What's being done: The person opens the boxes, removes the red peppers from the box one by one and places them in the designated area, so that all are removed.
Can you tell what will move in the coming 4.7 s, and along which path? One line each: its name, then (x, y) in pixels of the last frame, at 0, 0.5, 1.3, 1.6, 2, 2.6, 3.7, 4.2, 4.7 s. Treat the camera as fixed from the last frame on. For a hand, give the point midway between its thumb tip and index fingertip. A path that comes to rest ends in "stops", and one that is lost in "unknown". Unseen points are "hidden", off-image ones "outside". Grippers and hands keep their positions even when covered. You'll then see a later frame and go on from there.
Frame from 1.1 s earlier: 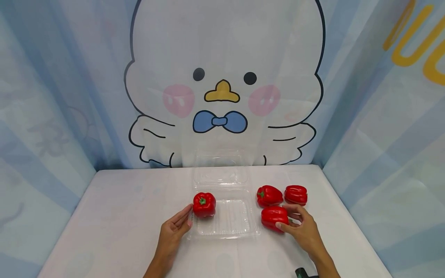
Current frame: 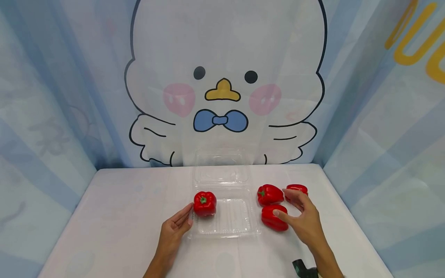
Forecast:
red bell pepper: (205, 204) (205, 204) (205, 204) (205, 204) (205, 204) (205, 203) (224, 190) (239, 186) (258, 185)
right hand: (279, 198) (260, 194) (220, 199) (212, 200) (207, 202) (206, 200) (228, 190) (243, 186) (262, 187)

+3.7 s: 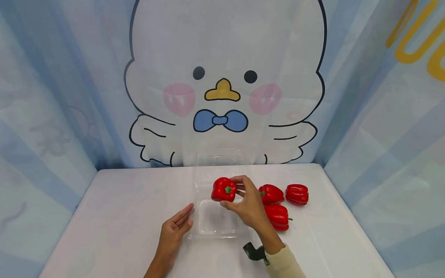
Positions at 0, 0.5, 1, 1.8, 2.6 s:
red bell pepper: (224, 190) (239, 186) (258, 185) (287, 193) (303, 209)
right hand: (228, 190) (243, 186) (262, 187) (293, 194) (309, 212)

